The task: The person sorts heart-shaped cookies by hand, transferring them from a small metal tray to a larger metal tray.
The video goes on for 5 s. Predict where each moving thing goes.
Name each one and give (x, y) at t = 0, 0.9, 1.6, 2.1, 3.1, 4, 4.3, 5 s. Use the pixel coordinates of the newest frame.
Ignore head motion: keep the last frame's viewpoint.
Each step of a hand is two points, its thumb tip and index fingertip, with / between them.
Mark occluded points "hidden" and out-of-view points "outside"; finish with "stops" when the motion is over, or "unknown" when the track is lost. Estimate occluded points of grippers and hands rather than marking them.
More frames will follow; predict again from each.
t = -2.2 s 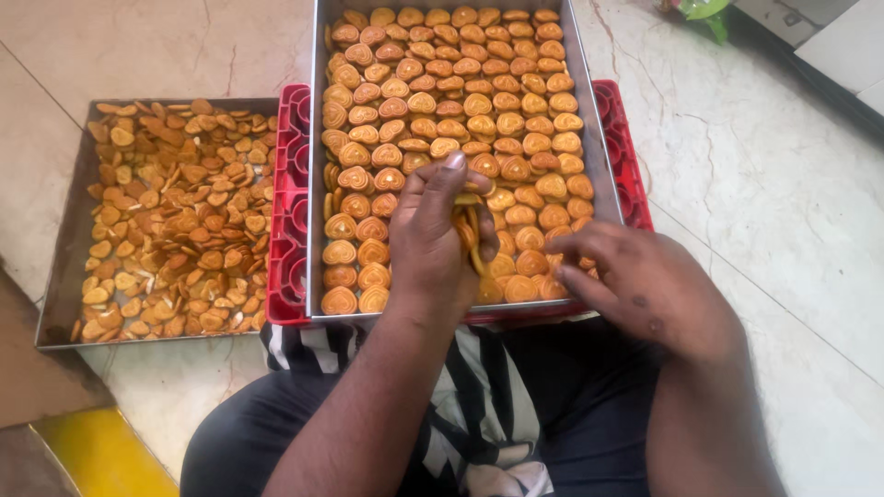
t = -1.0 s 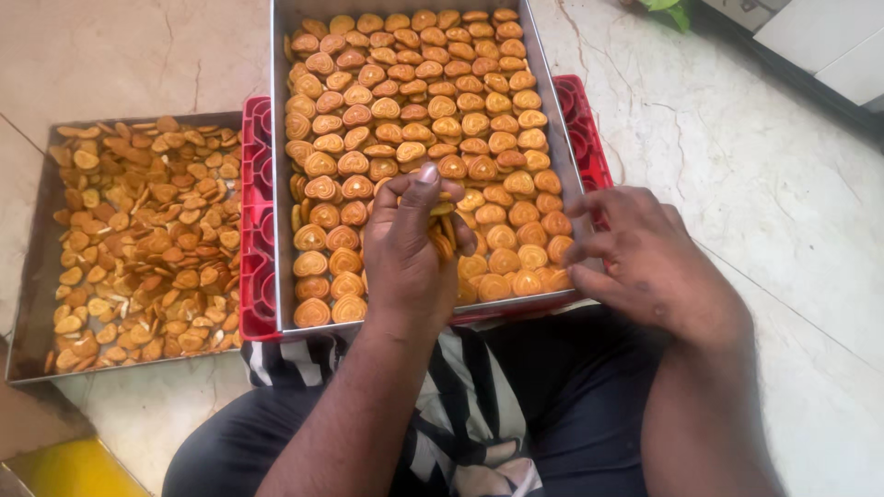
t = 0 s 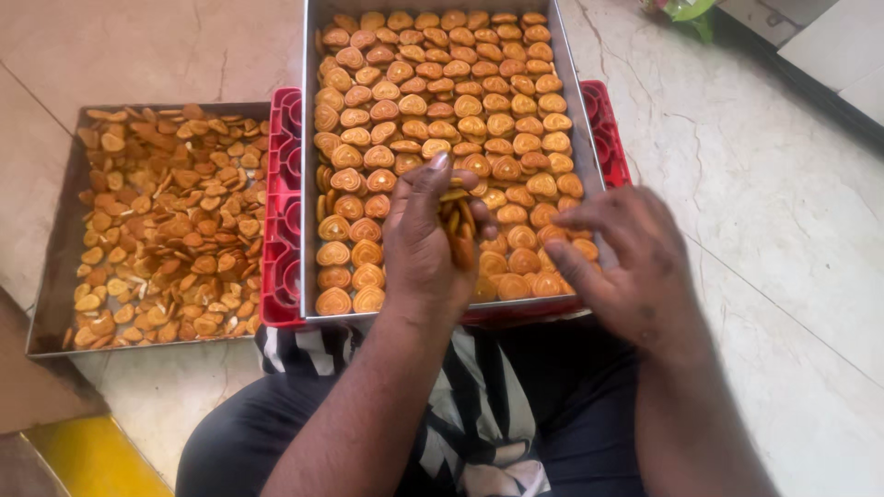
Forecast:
first handful of heart-shaped cookies: (457, 214) (238, 187) (251, 169) (302, 179) (257, 175) (275, 179) (279, 176) (343, 202)
heart-shaped cookie: hidden hidden hidden (312, 214) (368, 221) (363, 255) (360, 260) hidden
heart-shaped cookie: hidden hidden hidden hidden hidden hidden (300, 177) (346, 214)
left hand: (434, 163)/(439, 171) (170, 128)/(192, 145) (201, 119)/(222, 122) (239, 128)/(277, 135) (209, 134)/(229, 139) (230, 141)/(257, 146) (232, 141)/(273, 148) (306, 152)/(320, 162)
right hand: (549, 252)/(558, 230) (338, 244)/(345, 231) (342, 262)/(353, 254) (327, 235)/(318, 196) (381, 219)/(372, 208) (363, 252)/(370, 246) (365, 252)/(369, 236) (353, 217)/(349, 200)

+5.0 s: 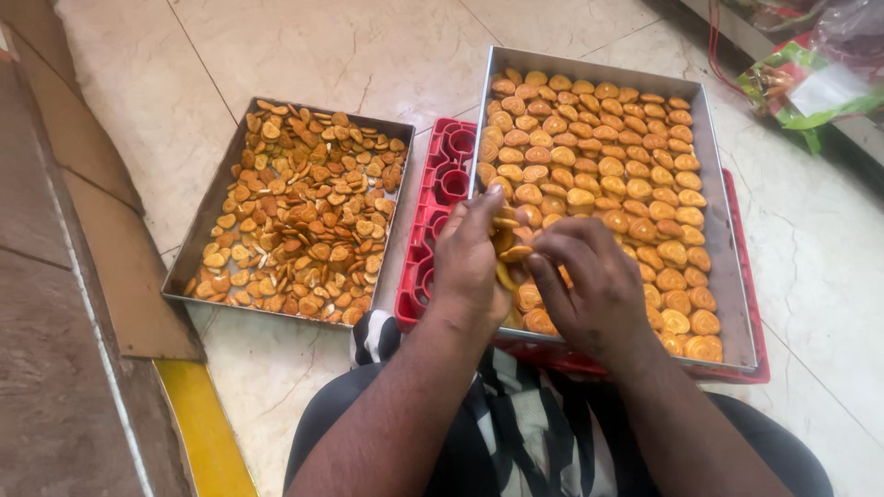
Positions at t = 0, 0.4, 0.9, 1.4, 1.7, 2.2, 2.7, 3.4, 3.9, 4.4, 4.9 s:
first handful of heart-shaped cookies: (508, 240) (484, 231) (485, 228) (487, 228) (487, 231) (496, 234) (482, 224) (491, 224) (485, 223) (510, 233) hidden
heart-shaped cookie: (517, 253) (542, 244) (541, 290) (536, 295) (535, 296) hidden hidden hidden hidden hidden hidden
heart-shaped cookie: hidden hidden hidden hidden hidden (500, 263) (527, 256) (589, 292) (581, 303) hidden hidden
heart-shaped cookie: hidden hidden hidden hidden hidden hidden hidden hidden hidden (510, 231) (620, 238)
left hand: (492, 191)/(496, 201) (465, 180)/(470, 190) (468, 181)/(472, 189) (472, 180)/(474, 188) (470, 182)/(476, 191) (472, 185)/(482, 192) (464, 183)/(476, 192) (481, 185)/(488, 194) (472, 185)/(485, 193) (488, 187)/(506, 207) (602, 246)/(600, 243)
right hand: (530, 258)/(534, 242) (557, 246)/(559, 229) (550, 279)/(550, 273) (537, 285)/(539, 279) (532, 287)/(535, 275) (510, 290)/(516, 257) (544, 262)/(538, 242) (590, 294)/(588, 277) (577, 301)/(576, 291) (574, 279)/(579, 258) (635, 250)/(629, 237)

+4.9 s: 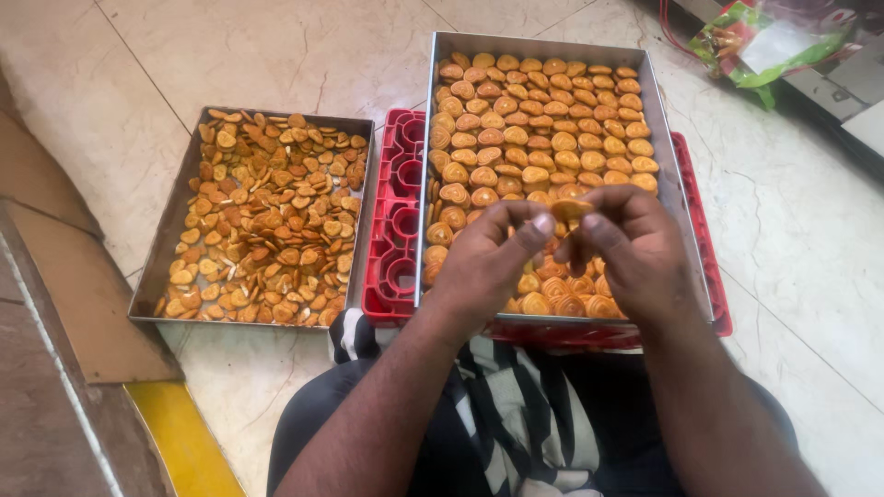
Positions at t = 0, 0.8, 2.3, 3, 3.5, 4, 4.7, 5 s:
first handful of heart-shaped cookies: hidden hidden hidden (497, 258) (491, 244) (495, 244) (492, 243) (479, 242)
heart-shaped cookie: (570, 210) (579, 250) hidden hidden hidden hidden hidden hidden
heart-shaped cookie: hidden hidden (537, 242) (579, 282) (579, 285) hidden hidden hidden
heart-shaped cookie: hidden hidden hidden hidden hidden (506, 246) (593, 249) (626, 250)
left hand: (549, 219)/(551, 217) (533, 207)/(532, 234) (523, 211)/(529, 233) (510, 206)/(505, 226) (486, 196)/(496, 203) (475, 188)/(501, 200) (493, 191)/(508, 207) (485, 199)/(495, 207)
right hand: (585, 220)/(579, 208) (586, 252)/(571, 234) (536, 256)/(537, 233) (594, 282)/(576, 267) (586, 284)/(579, 270) (554, 273)/(553, 255) (542, 252)/(537, 224) (640, 255)/(627, 243)

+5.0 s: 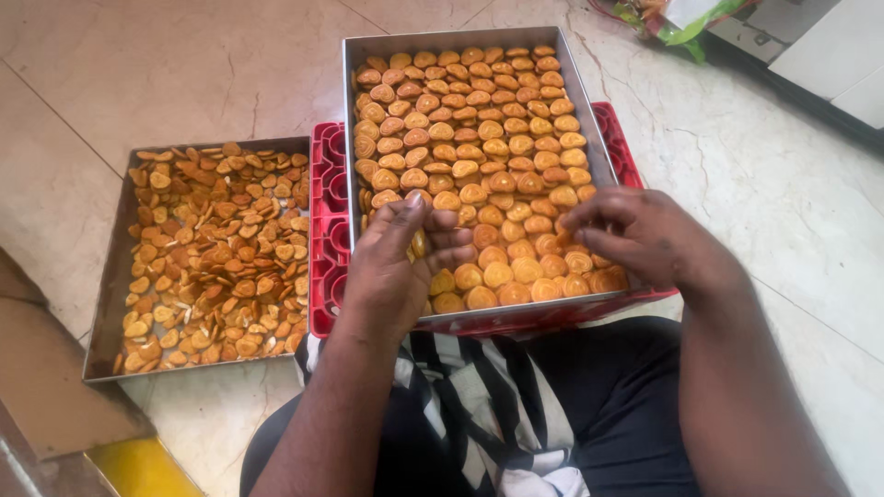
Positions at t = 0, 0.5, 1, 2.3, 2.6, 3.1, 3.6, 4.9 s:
first handful of heart-shaped cookies: (416, 244) (414, 241) (412, 242) (450, 241) (449, 242) hidden hidden hidden
heart-shaped cookie: (566, 228) (561, 261) (557, 264) (584, 262) hidden hidden hidden hidden
heart-shaped cookie: hidden hidden hidden hidden hidden (444, 230) (469, 230) (614, 252)
left hand: (413, 201)/(427, 206) (406, 197)/(419, 202) (400, 195)/(419, 203) (445, 209)/(450, 222) (445, 212)/(446, 216) (429, 202)/(441, 205) (420, 204)/(460, 196) (478, 221)/(488, 221)
right hand: (579, 231)/(567, 220) (571, 256)/(563, 243) (563, 256)/(560, 241) (605, 238)/(602, 233) (596, 253)/(589, 242) (595, 257)/(587, 248) (506, 258)/(511, 228) (628, 252)/(616, 245)

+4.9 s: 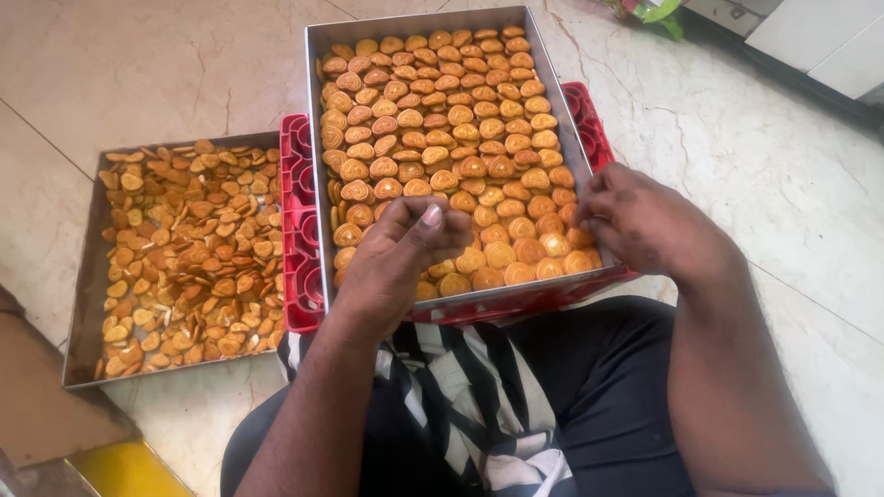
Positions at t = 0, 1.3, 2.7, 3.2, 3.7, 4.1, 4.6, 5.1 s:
second handful of heart-shaped cookies: hidden hidden (133, 239) (315, 167) (305, 156) (277, 170) stops
heart-shaped cookie: hidden hidden hidden hidden hidden (339, 188) (365, 214) (345, 211)
left hand: (432, 209)/(448, 208) (239, 277)/(192, 261) (66, 220)/(98, 224) (259, 115)/(323, 122) (267, 115)/(302, 139) (233, 122)/(261, 143) (235, 127)/(263, 145) (237, 128)/(261, 144)
right hand: (593, 231)/(583, 225) (573, 170)/(592, 135) (543, 186)/(558, 154) (387, 166)/(374, 127) (319, 163)/(295, 118) (364, 214)/(348, 200) (372, 213)/(357, 205) (361, 222)/(359, 205)

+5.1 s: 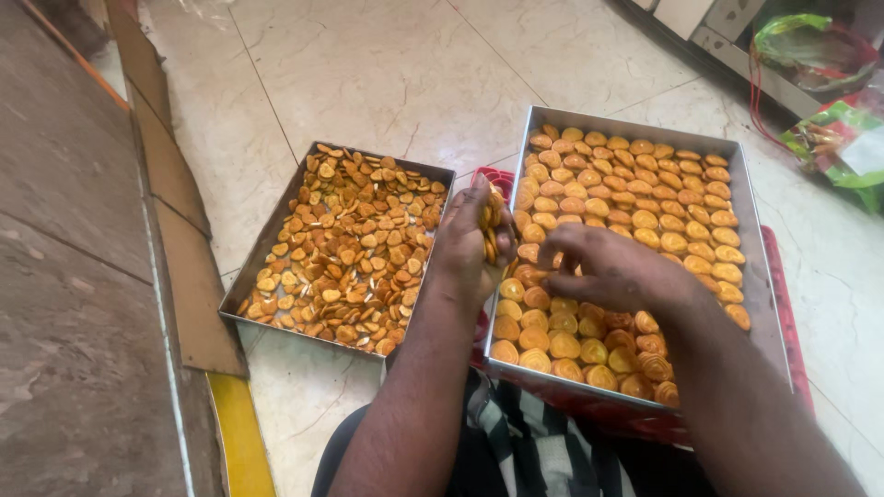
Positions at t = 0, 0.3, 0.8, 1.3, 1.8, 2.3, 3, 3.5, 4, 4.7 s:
heart-shaped cookie: hidden hidden hidden hidden hidden hidden (518, 228) (517, 245) (549, 290) (538, 304)
left hand: (479, 180)/(487, 197) (482, 181)/(490, 198) (477, 178)/(488, 194) (474, 178)/(488, 195) (465, 180)/(484, 197) (457, 180)/(478, 197) (467, 187)/(482, 195) (460, 191)/(471, 201) (472, 183)/(479, 198) (472, 185)/(475, 197)
right hand: (541, 290)/(542, 275) (533, 290)/(549, 277) (526, 300)/(528, 288) (520, 295)/(518, 278) (518, 298)/(522, 285) (517, 247)/(517, 240) (536, 241)/(534, 225) (531, 248)/(534, 241) (559, 288)/(550, 271) (541, 319)/(539, 302)

